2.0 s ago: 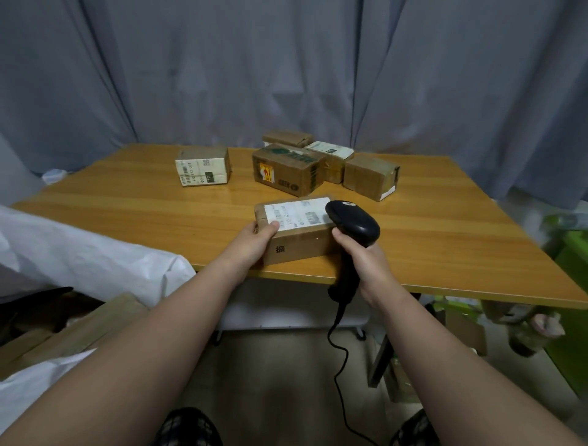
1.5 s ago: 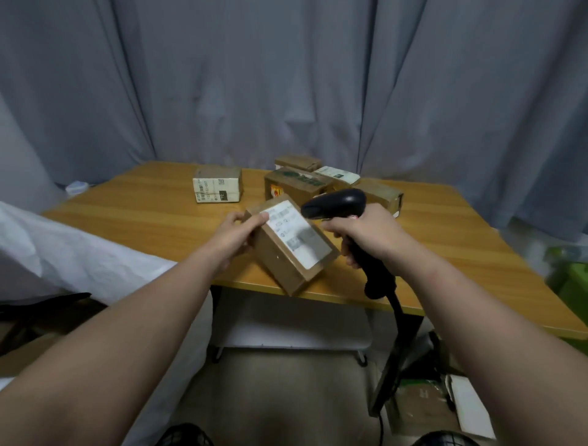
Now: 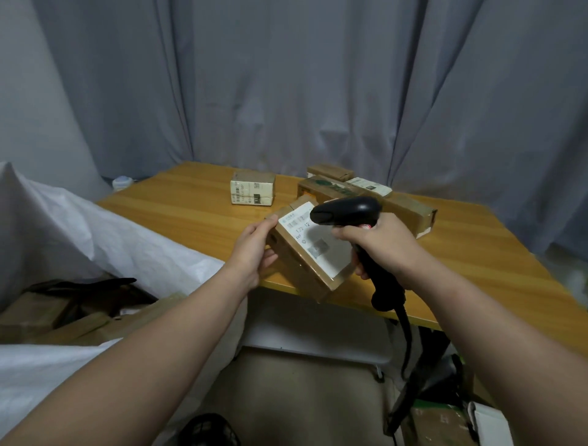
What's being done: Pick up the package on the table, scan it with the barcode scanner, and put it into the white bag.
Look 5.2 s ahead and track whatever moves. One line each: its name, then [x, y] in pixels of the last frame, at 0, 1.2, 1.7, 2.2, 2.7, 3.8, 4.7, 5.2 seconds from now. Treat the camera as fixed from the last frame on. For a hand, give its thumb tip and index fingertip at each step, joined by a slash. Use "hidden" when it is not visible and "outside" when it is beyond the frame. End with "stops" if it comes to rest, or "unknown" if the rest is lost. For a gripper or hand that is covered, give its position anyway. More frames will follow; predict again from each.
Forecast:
black barcode scanner: [359, 226] [183, 258] [184, 264] [229, 255] [363, 232] [374, 190] [364, 270] [385, 287]
long brown box with white label: [311, 247] [79, 265] outside [116, 309] stops
brown box with green tape and yellow sticker: [323, 189] [323, 189] [323, 189] [323, 189] [323, 189] [334, 207] [309, 263] [321, 261]
left hand: [275, 215]/[275, 221] [110, 270]/[101, 246] [109, 278]/[98, 247] [146, 262]/[146, 263] [306, 223]/[302, 215] [339, 202]/[339, 201] [292, 251]/[280, 261] [313, 318]/[329, 275]
right hand: [334, 231]/[347, 244] [159, 261]/[167, 261] [160, 268]/[169, 274] [208, 258]/[214, 265] [344, 227]/[344, 234] [359, 189]/[360, 191] [341, 268]/[346, 260] [361, 275]/[364, 268]

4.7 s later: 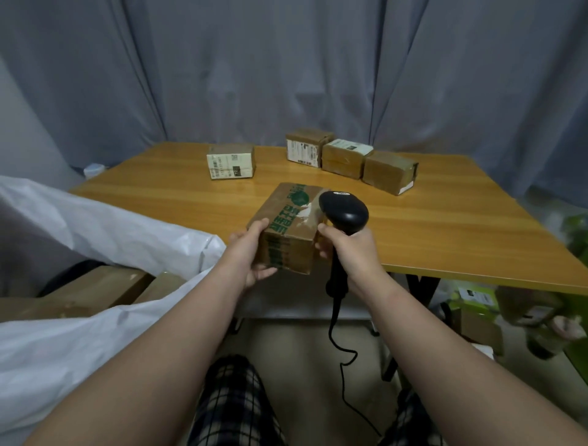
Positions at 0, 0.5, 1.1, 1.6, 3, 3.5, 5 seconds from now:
black barcode scanner: [343, 225] [364, 239] [371, 204] [345, 226] [347, 235] [346, 235] [164, 234]
brown box with green tape and yellow sticker: [290, 227] [302, 223] [314, 225] [289, 225] [281, 199] [281, 198] [15, 268]
left hand: [270, 215]/[260, 227] [298, 278]/[309, 234] [289, 213]/[279, 208] [276, 205]/[243, 221] [280, 212]/[250, 174] [280, 209]/[250, 173] [34, 261]/outside
right hand: [320, 226]/[325, 218] [340, 230]/[343, 224] [350, 208]/[358, 195] [327, 240]/[330, 234] [325, 235]/[330, 247] [323, 236]/[328, 246] [140, 250]/[141, 244]

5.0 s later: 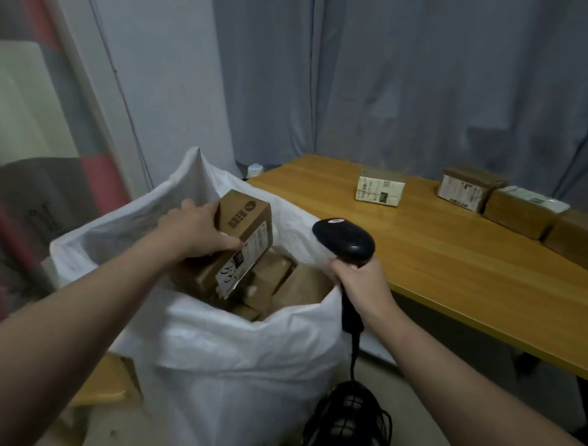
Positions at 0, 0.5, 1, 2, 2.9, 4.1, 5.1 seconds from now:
black barcode scanner: [347, 254] [337, 251] [353, 245] [467, 199] [515, 231] outside [580, 336]
brown box with green tape and yellow sticker: [230, 245] [226, 233] [231, 232] [225, 239] stops
small box with 122 label: [380, 187] [380, 187] [380, 187] [386, 182] [445, 245] [497, 262] [462, 256]
left hand: [244, 245]/[224, 201] [240, 249]/[229, 214] [237, 230]/[234, 220] [404, 188]/[384, 174] [459, 255]/[449, 221] [499, 291]/[451, 227] [470, 283]/[441, 214]
right hand: [323, 261]/[326, 257] [312, 259]/[318, 252] [329, 251]/[331, 252] [448, 193]/[445, 200] [480, 232]/[490, 233] [546, 299]/[550, 294] [543, 323]/[540, 334]

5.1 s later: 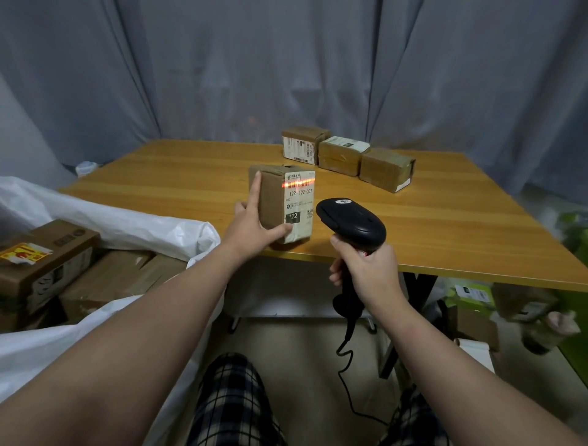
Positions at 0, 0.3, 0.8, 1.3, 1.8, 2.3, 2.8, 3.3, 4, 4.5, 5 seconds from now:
black barcode scanner: [353, 239] [352, 240] [350, 243] [230, 238] [127, 294] [247, 226] [426, 177] [451, 173] [405, 222] [392, 232] [391, 232]
small box with 122 label: [284, 204] [283, 204] [279, 203] [150, 203] [55, 353] [70, 322] hidden hidden hidden hidden hidden
taped brown box with 070 label: [387, 169] [387, 169] [387, 169] [387, 169] [387, 169] [387, 169] [387, 169] [393, 170] [335, 217] [329, 217] [338, 204]
left hand: [291, 225]/[255, 170] [291, 225]/[254, 171] [290, 222]/[250, 171] [157, 228]/[116, 154] [25, 366]/[52, 336] [168, 225]/[169, 203] [371, 174]/[373, 154] [410, 172]/[402, 151] [337, 222]/[354, 204] [319, 196]/[321, 200] [333, 205]/[317, 185]
right hand: [331, 239]/[332, 248] [329, 240]/[330, 247] [328, 245]/[328, 249] [206, 255]/[212, 226] [95, 317]/[95, 316] [221, 230]/[232, 219] [406, 172]/[409, 177] [433, 167]/[438, 178] [387, 215]/[387, 217] [374, 227]/[376, 235] [373, 228]/[375, 237]

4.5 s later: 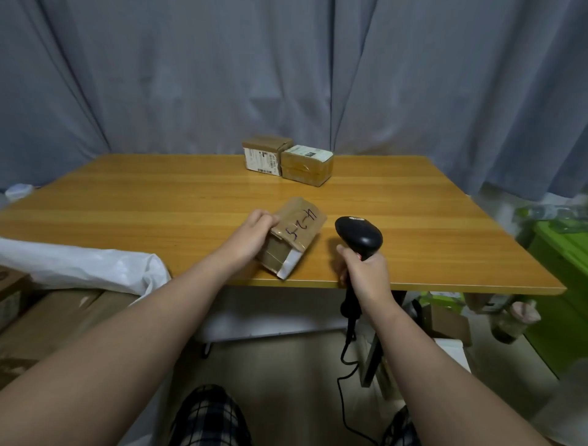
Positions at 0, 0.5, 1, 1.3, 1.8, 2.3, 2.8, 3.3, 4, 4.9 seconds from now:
black barcode scanner: [358, 249] [357, 249] [328, 255] [329, 260] [327, 265] [292, 243] [69, 301] [101, 295] [323, 163] [355, 161]
taped brown box with 070 label: [291, 237] [300, 223] [272, 224] [267, 223] [266, 223] [240, 208] outside outside hidden hidden
yellow-taped box with 010 label: [307, 165] [307, 165] [307, 165] [307, 165] [307, 165] [307, 165] [307, 165] [307, 165] [307, 165] [313, 189]
left hand: [278, 216]/[281, 220] [294, 225]/[276, 204] [281, 253]/[237, 191] [279, 252]/[231, 193] [279, 250]/[230, 192] [254, 241]/[204, 183] outside [13, 310]/outside [271, 168]/[259, 152] [319, 178]/[321, 176]
right hand: [339, 245]/[342, 253] [338, 246]/[341, 256] [306, 259]/[312, 272] [306, 260]/[308, 271] [303, 267]/[305, 273] [266, 247]/[269, 252] [29, 320]/[58, 309] [66, 309]/[86, 301] [305, 159]/[311, 172] [336, 158]/[344, 165]

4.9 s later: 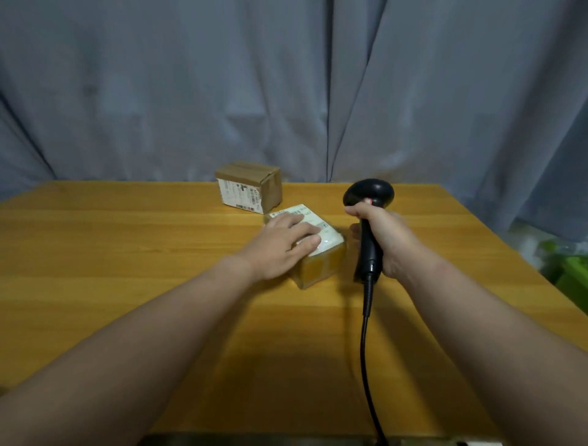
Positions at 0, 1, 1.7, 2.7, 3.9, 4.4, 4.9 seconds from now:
black barcode scanner: [369, 211] [341, 387] outside outside outside outside outside
yellow-taped box with 010 label: [308, 245] [258, 341] [229, 321] [176, 310] outside outside outside
left hand: [317, 236]/[318, 226] [242, 391]/[215, 379] [230, 410]/[189, 328] [180, 402]/[139, 337] outside outside outside
right hand: [342, 209]/[351, 215] [300, 416]/[306, 381] outside outside outside outside outside

